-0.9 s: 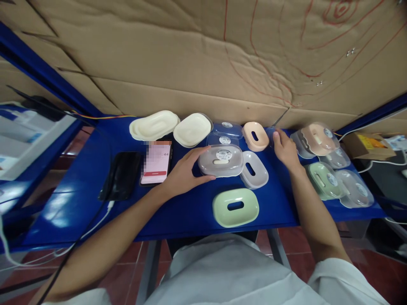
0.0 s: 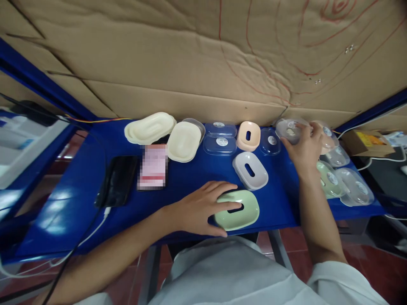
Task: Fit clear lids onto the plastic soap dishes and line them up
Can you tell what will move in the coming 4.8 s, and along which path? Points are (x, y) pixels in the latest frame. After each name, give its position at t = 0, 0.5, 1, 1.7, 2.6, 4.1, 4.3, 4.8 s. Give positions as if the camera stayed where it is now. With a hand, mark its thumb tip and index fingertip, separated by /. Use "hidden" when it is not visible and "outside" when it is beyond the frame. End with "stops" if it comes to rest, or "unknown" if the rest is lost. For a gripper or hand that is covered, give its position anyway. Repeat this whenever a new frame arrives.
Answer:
grey soap dish with clear lid: (293, 130) (284, 136) stops
green slotted soap tray: (237, 210) (228, 192) (215, 176) (193, 166) stops
pale lavender slotted soap tray: (250, 170) (250, 170) (247, 170) (252, 160) (266, 167) (233, 184) (231, 183) (228, 176)
cream soap dish base: (184, 141) (184, 141) (184, 141) (182, 141) (239, 199) hidden hidden hidden
clear lid with sticker: (270, 141) (270, 141) (270, 141) (270, 141) (270, 141) (270, 148) (254, 165) (230, 173)
left hand: (225, 236)/(239, 206) (213, 208)/(221, 196) (209, 193)/(210, 179) (194, 161)/(191, 153) (222, 214)/(224, 215) (221, 196)/(224, 188) (220, 191)/(227, 176) (218, 187)/(223, 173)
right hand: (282, 135)/(297, 124) (275, 143)/(289, 133) (245, 174)/(245, 160) (253, 172)/(246, 165) (272, 176)/(270, 173) (262, 154)/(271, 146) (256, 177)/(254, 159) (233, 195)/(222, 177)

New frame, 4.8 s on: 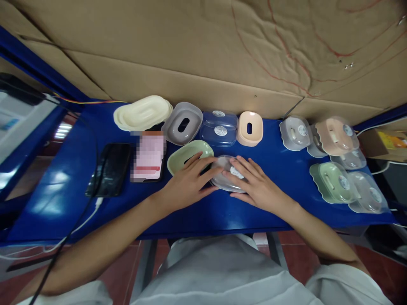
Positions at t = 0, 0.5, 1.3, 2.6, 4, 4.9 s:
green slotted soap tray: (189, 158) (191, 158) (220, 177) (257, 162) (226, 175) (224, 175)
pale lavender slotted soap tray: (229, 175) (253, 172) (279, 140) stops
peach slotted soap tray: (250, 129) (250, 129) (250, 129) (250, 129) (250, 129) (253, 143)
grey slotted soap tray: (183, 124) (183, 124) (184, 122) (205, 148) (205, 148) (199, 147)
cream soap dish base: (149, 112) (149, 112) (149, 112) (226, 174) hidden hidden
clear lid with sticker: (231, 172) (254, 170) (281, 137) stops
left hand: (218, 184)/(224, 170) (216, 179)/(216, 167) (192, 153)/(196, 136) (221, 191)/(221, 188) (220, 189)/(224, 185) (182, 149)/(193, 142)
right hand: (234, 193)/(223, 174) (253, 186)/(248, 167) (232, 193)/(225, 175) (257, 173)/(254, 162) (246, 159)/(246, 140) (255, 158)/(245, 148)

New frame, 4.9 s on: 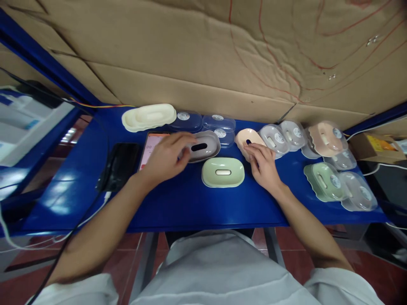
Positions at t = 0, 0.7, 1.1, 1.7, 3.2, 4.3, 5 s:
green slotted soap tray: (223, 173) (223, 173) (223, 173) (223, 173) (223, 170) (238, 175) (250, 174)
peach slotted soap tray: (249, 143) (252, 144) (245, 132) stops
grey slotted soap tray: (200, 147) (198, 147) (200, 147) (195, 138) (195, 138) (195, 138) (204, 149)
clear lid with sticker: (219, 136) (219, 136) (218, 135) (237, 151) (223, 165) (238, 171) (252, 172)
left hand: (185, 148)/(195, 142) (161, 125)/(157, 121) (197, 153)/(198, 143) (212, 184)/(219, 161) (213, 183)/(214, 172) (219, 188)/(232, 173) (211, 167)/(216, 158)
right hand: (252, 157)/(242, 148) (245, 157)/(237, 154) (224, 131)/(227, 114) (245, 167)/(251, 150) (233, 184)/(225, 168) (245, 192)/(236, 164) (253, 190)/(248, 162)

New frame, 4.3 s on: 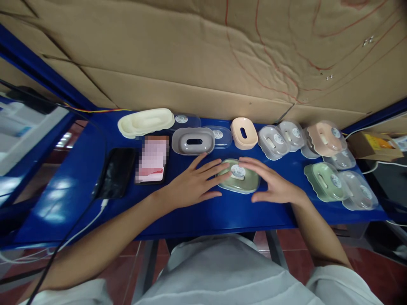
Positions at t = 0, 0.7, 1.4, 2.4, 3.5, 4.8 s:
green slotted soap tray: (238, 177) (251, 176) (231, 180) (231, 172) (231, 171) (290, 133)
grey slotted soap tray: (193, 141) (203, 152) (195, 147) (195, 147) (195, 147) (191, 144)
clear lid with sticker: (238, 174) (253, 174) (232, 177) (231, 169) (231, 168) (293, 130)
left hand: (219, 191)/(232, 176) (211, 170)/(216, 161) (221, 191)/(228, 178) (219, 184)/(225, 176) (220, 183)/(229, 174) (205, 166)/(209, 155)
right hand: (246, 195)/(236, 166) (253, 193)/(247, 164) (236, 195)/(228, 172) (238, 191)/(236, 172) (240, 189)/(238, 172) (284, 146)/(301, 130)

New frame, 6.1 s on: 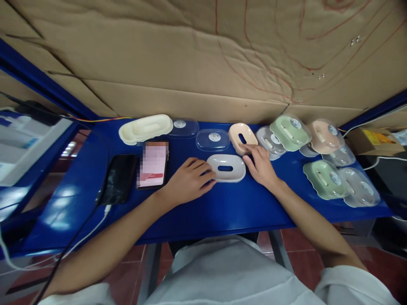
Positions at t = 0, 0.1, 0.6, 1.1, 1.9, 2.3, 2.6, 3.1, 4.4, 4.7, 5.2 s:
grey slotted soap tray: (226, 169) (225, 169) (221, 172) (221, 172) (234, 158) (218, 171) (216, 172) (219, 172) (220, 176) (219, 175) (218, 173)
cream soap dish base: (153, 127) (153, 127) (153, 127) (153, 127) (213, 171) hidden hidden hidden hidden hidden hidden
clear lid with sticker: (212, 140) (212, 140) (212, 140) (212, 140) (212, 140) (212, 140) (212, 140) (212, 140) (220, 169) stops
left hand: (214, 179)/(215, 177) (215, 179)/(214, 177) (196, 157)/(212, 148) (179, 140)/(187, 126) (215, 185)/(225, 182) (207, 185)/(212, 180) (210, 187)/(212, 182) (208, 185)/(213, 181) (209, 181)/(209, 170) (211, 190)/(211, 179) (211, 189)/(212, 182)
right hand: (242, 158)/(241, 145) (242, 159)/(242, 149) (248, 158)/(245, 149) (247, 161)/(242, 151) (242, 171)/(239, 165) (225, 189)/(219, 183) (228, 187)/(217, 182) (247, 157)/(245, 152) (233, 183)/(226, 162) (234, 189)/(227, 168) (234, 185)/(225, 168)

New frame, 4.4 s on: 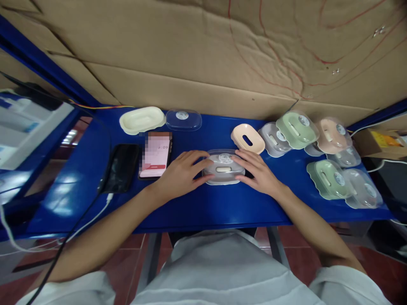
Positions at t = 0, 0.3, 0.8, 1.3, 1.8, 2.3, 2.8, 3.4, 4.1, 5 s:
peach slotted soap tray: (247, 140) (247, 140) (247, 140) (247, 140) (247, 140) (247, 140) (247, 140) (248, 141) (224, 169) (216, 161)
grey slotted soap tray: (223, 170) (222, 170) (221, 167) (222, 167) (255, 136) (310, 120) stops
cream soap dish base: (142, 119) (142, 119) (142, 119) (142, 119) (142, 119) (142, 119) (142, 119) (142, 119) (169, 117) hidden
clear lid with sticker: (223, 164) (223, 166) (222, 165) (222, 164) (256, 133) (312, 116) stops
clear lid with sticker: (184, 119) (184, 119) (184, 119) (184, 119) (184, 119) (184, 119) (184, 119) (214, 148) (229, 128) (229, 128)
left hand: (212, 175)/(213, 165) (213, 184)/(214, 173) (213, 183)/(215, 176) (213, 182)/(216, 178) (213, 179)/(217, 172) (212, 179)/(216, 175) (207, 164)/(211, 157) (200, 145)/(209, 136) (174, 121)/(174, 121) (205, 174)/(211, 166)
right hand: (235, 178)/(230, 157) (236, 184)/(230, 163) (237, 180)/(229, 163) (235, 181)/(227, 164) (258, 156)/(265, 136) (301, 137)/(325, 119) (268, 147)/(280, 129) (250, 155)/(246, 148) (234, 187)/(230, 179) (230, 177)/(220, 170)

